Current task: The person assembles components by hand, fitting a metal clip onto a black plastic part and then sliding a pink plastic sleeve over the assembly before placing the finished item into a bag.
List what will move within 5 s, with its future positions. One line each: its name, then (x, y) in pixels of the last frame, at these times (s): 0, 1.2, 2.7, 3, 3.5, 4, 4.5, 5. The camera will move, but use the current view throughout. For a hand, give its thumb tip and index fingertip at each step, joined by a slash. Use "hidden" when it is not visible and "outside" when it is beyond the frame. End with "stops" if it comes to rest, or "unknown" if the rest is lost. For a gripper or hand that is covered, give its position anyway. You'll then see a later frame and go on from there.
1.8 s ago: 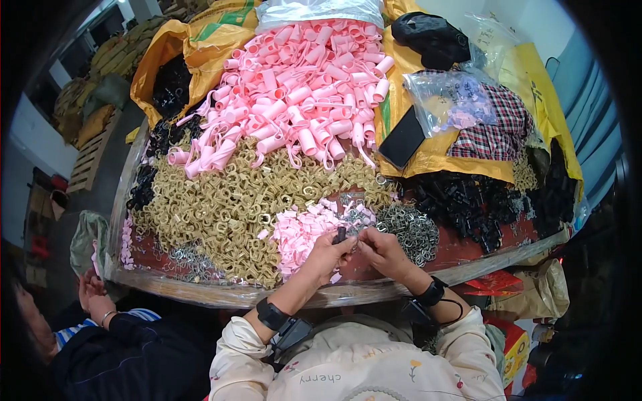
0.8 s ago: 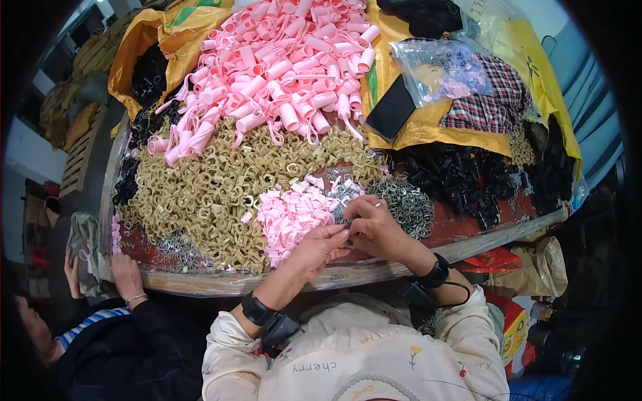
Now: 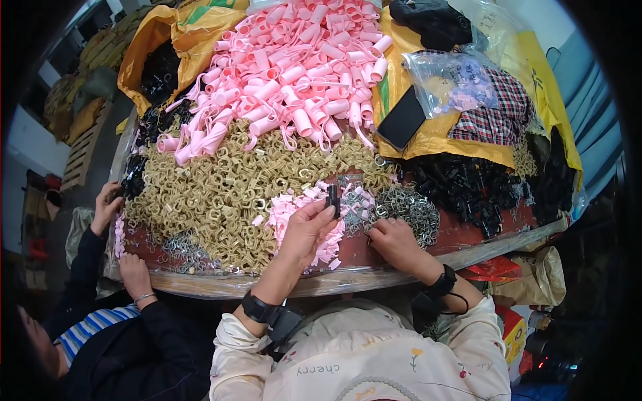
black plastic part: (333, 200) (364, 225) (348, 225) (350, 229) (346, 208) (354, 185) (371, 221) (357, 212)
metal wire clip: hidden (374, 230) (356, 232) (357, 235) hidden hidden hidden hidden
left hand: (329, 210)/(331, 204) (352, 227)/(363, 224) (335, 233)/(345, 229) (340, 235)/(347, 233) (343, 220)/(345, 214) (349, 193)/(350, 190) (360, 229)/(365, 214) (350, 224)/(355, 211)
right hand: (375, 243)/(374, 235) (379, 232)/(377, 228) (360, 236)/(364, 232) (362, 242)/(366, 237) (366, 217)/(369, 211) (366, 203)/(370, 192) (362, 231)/(357, 222) (372, 212)/(366, 212)

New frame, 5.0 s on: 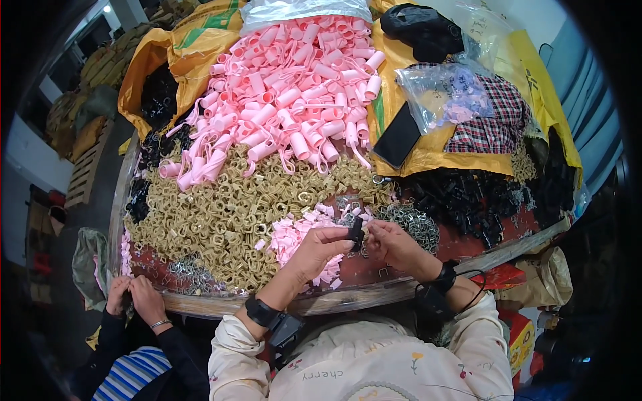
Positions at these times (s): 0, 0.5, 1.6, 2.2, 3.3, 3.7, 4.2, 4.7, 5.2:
black plastic part: (356, 234) (353, 235) (360, 253) (325, 218) (307, 167) (301, 151) (312, 152) (352, 205) (352, 194)
pink plastic sleeve with loop: hidden hidden hidden hidden hidden hidden (343, 141) (396, 158) (388, 195)
small pink plastic button: hidden hidden hidden hidden (341, 227) (324, 189) (308, 156) (342, 204) (341, 196)
left hand: (349, 245)/(354, 232) (345, 244)/(349, 238) (351, 247)/(355, 248) (329, 237)/(327, 226) (333, 226)/(344, 230) (304, 157)/(302, 158) (306, 154)/(310, 154) (336, 202)/(345, 198) (333, 195)/(340, 185)
right hand: (370, 233)/(365, 233) (370, 239)/(372, 239) (365, 241)/(367, 243) (351, 278)/(350, 271) (347, 231)/(350, 226) (331, 135)/(330, 129) (343, 150)/(343, 133) (402, 158)/(387, 153) (395, 197)/(385, 183)

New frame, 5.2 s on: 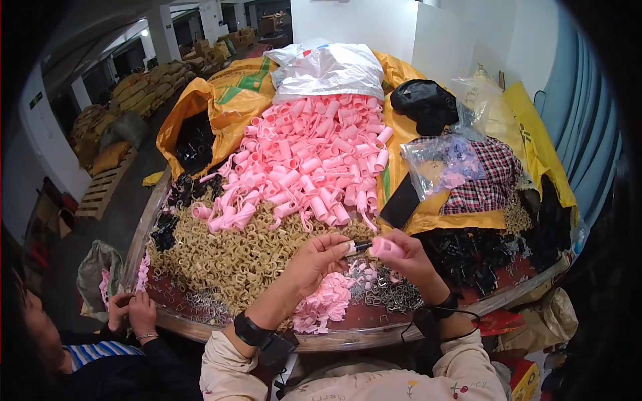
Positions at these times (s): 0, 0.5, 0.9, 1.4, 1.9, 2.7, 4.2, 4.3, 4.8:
black plastic part: (359, 247) (355, 266) hidden hidden hidden hidden hidden hidden hidden
pink plastic sleeve with loop: (387, 249) (376, 269) (377, 287) (470, 368) (492, 400) hidden hidden hidden hidden
small pink plastic button: (350, 248) (358, 270) hidden hidden hidden hidden hidden hidden hidden
left hand: (344, 247)/(350, 240) (357, 267)/(361, 263) (369, 289)/(370, 274) (461, 365)/(469, 332) (479, 399)/(491, 383) (428, 261)/(427, 258) (349, 293)/(349, 284) (354, 292)/(354, 285) (353, 282)/(350, 283)
right hand: (392, 249)/(386, 240) (373, 284)/(372, 259) (374, 300)/(374, 272) (456, 390)/(458, 354) outside/(493, 393) (399, 314)/(399, 309) (366, 287)/(364, 281) (364, 284)/(362, 276) (358, 282)/(356, 280)

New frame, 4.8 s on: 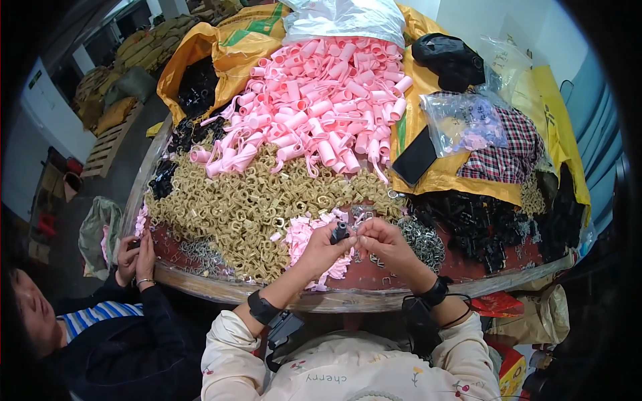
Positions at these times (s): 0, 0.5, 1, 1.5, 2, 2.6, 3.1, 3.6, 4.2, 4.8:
black plastic part: (339, 234) (346, 239) (354, 248) (355, 260) (357, 248) (346, 241) (375, 238) (383, 238) (372, 238) (350, 247)
metal wire clip: hidden hidden hidden hidden hidden hidden (394, 236) (391, 239) (383, 241) (356, 245)
left hand: (357, 237)/(354, 238) (359, 244)/(361, 242) (345, 249)/(355, 250) (351, 263)/(358, 258) (348, 251)/(357, 245) (336, 247)/(344, 244) (366, 243)/(371, 239) (373, 244)/(382, 240) (363, 244)/(374, 240) (338, 253)/(347, 249)
right hand: (362, 238)/(360, 235) (365, 242)/(367, 246) (363, 257)/(365, 252) (362, 268)/(364, 264) (362, 253)/(361, 248) (391, 236)/(390, 230) (398, 238)/(403, 239) (394, 239)/(392, 246) (386, 242)/(384, 249) (360, 249)/(364, 247)

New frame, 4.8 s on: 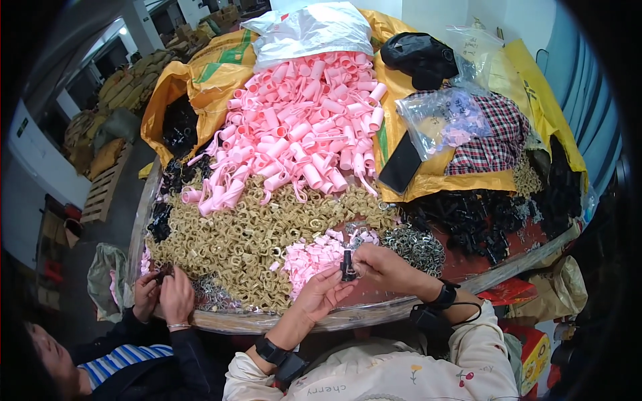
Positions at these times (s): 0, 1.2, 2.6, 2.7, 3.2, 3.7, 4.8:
black plastic part: (348, 266) (336, 265) (346, 269) (346, 269) (346, 279) (331, 243) (344, 260)
left hand: (338, 273)/(346, 268) (327, 273)/(338, 267) (335, 277)/(345, 271) (335, 278)/(344, 272) (338, 287)/(346, 279) (331, 255)/(332, 243) (336, 269)/(343, 262)
right hand: (357, 267)/(361, 264) (356, 267)/(360, 264) (352, 274)/(356, 271) (354, 274)/(357, 272) (356, 284)/(358, 280) (353, 226)/(354, 223) (365, 270)/(363, 267)

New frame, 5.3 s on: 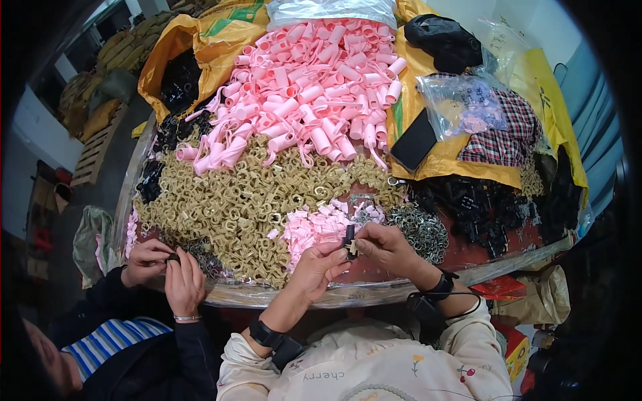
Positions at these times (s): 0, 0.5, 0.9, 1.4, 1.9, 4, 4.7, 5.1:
black plastic part: (349, 241) (351, 247) (321, 230) (315, 235) (320, 240) (293, 193) (325, 225) (320, 234)
pink plastic sleeve with loop: hidden hidden hidden hidden hidden (329, 147) (353, 219) (343, 233)
tan plastic ring: (352, 247) (351, 259) (335, 252) (315, 244) (320, 249) hidden hidden hidden
small pink plastic button: hidden hidden hidden hidden hidden (290, 200) (316, 226) (323, 236)
left hand: (342, 252)/(347, 244) (342, 254)/(347, 246) (324, 236)/(317, 225) (317, 246)/(314, 235) (319, 251)/(319, 241) (287, 196)/(293, 195) (311, 223)/(318, 213) (321, 233)/(324, 224)
right hand: (358, 244)/(359, 244) (357, 245)/(361, 244) (371, 257)/(372, 253) (348, 271)/(345, 264) (346, 252)/(341, 247) (331, 154)/(336, 138) (343, 228)/(344, 210) (339, 248)/(333, 224)

